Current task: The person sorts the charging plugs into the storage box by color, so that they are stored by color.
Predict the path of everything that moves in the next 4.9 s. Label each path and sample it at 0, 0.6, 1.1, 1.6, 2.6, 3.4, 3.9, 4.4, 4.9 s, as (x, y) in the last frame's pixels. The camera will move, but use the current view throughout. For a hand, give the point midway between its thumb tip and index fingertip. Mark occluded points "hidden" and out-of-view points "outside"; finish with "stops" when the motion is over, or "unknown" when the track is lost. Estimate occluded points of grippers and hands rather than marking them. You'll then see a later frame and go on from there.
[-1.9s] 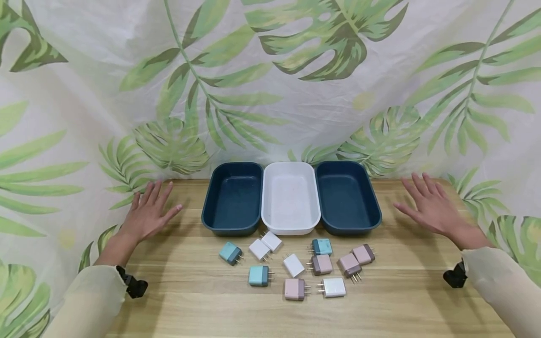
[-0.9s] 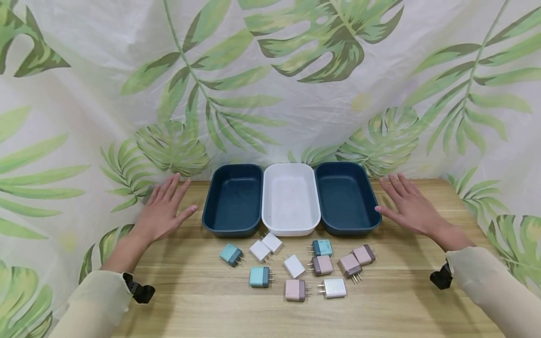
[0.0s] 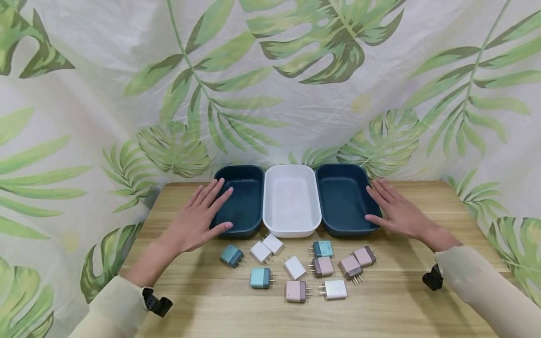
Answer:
left hand: (223, 206) (252, 224) (268, 239) (278, 258) (282, 285) (284, 292) stops

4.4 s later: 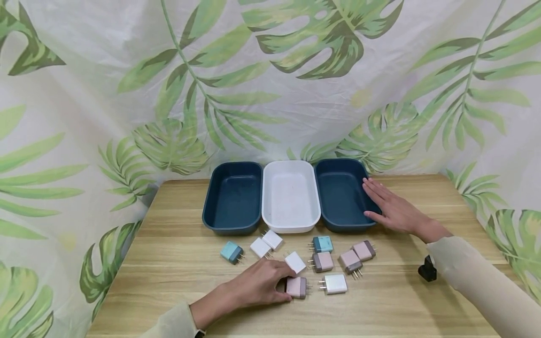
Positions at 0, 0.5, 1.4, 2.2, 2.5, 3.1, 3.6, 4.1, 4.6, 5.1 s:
pink charger plug: (296, 287) (298, 290) (303, 264) (313, 228) (314, 213) (317, 195) (325, 186) (327, 179) (332, 177) (332, 178)
left hand: (284, 285) (286, 286) (290, 262) (299, 228) (300, 214) (304, 196) (311, 187) (314, 180) (319, 176) (319, 178)

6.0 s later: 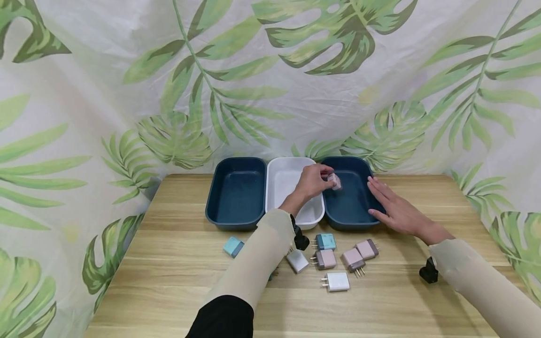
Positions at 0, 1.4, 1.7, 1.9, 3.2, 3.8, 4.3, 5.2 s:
pink charger plug: (334, 181) (338, 191) stops
left hand: (323, 177) (323, 181) (325, 185) (327, 190) (325, 225) (319, 242) (314, 256) (314, 259)

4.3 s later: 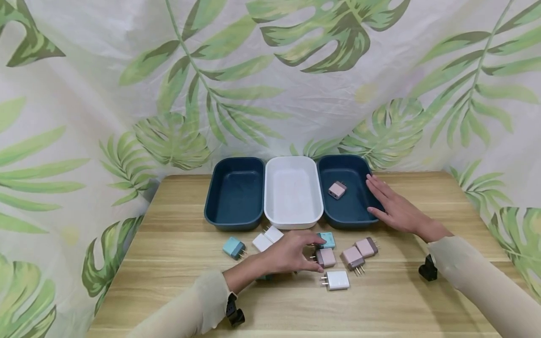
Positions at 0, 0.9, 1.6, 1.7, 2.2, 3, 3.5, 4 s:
pink charger plug: (325, 257) (325, 257) (326, 257) (326, 257) (326, 257) (328, 254) (331, 248) (331, 230)
left hand: (314, 255) (314, 258) (315, 257) (315, 257) (314, 256) (316, 253) (319, 246) (318, 229)

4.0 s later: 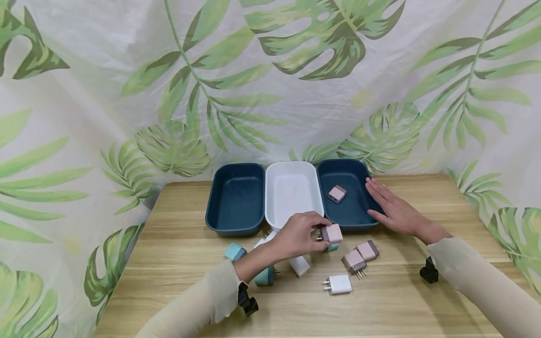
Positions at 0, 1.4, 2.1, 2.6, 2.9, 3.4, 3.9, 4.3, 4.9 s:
pink charger plug: (332, 234) (336, 203) (342, 195) (345, 195) (346, 196) (337, 205) stops
left hand: (319, 234) (323, 202) (329, 196) (334, 195) (334, 195) (333, 196) (333, 195) (331, 196) (330, 201)

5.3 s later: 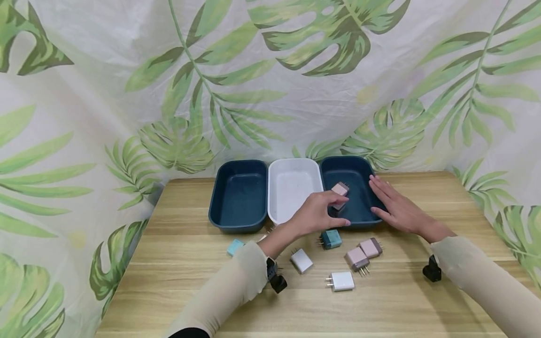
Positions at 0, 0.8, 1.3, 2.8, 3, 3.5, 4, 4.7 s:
left hand: (338, 211) (346, 241) (348, 253) (348, 260) (349, 260) (348, 260) (347, 258) (346, 249)

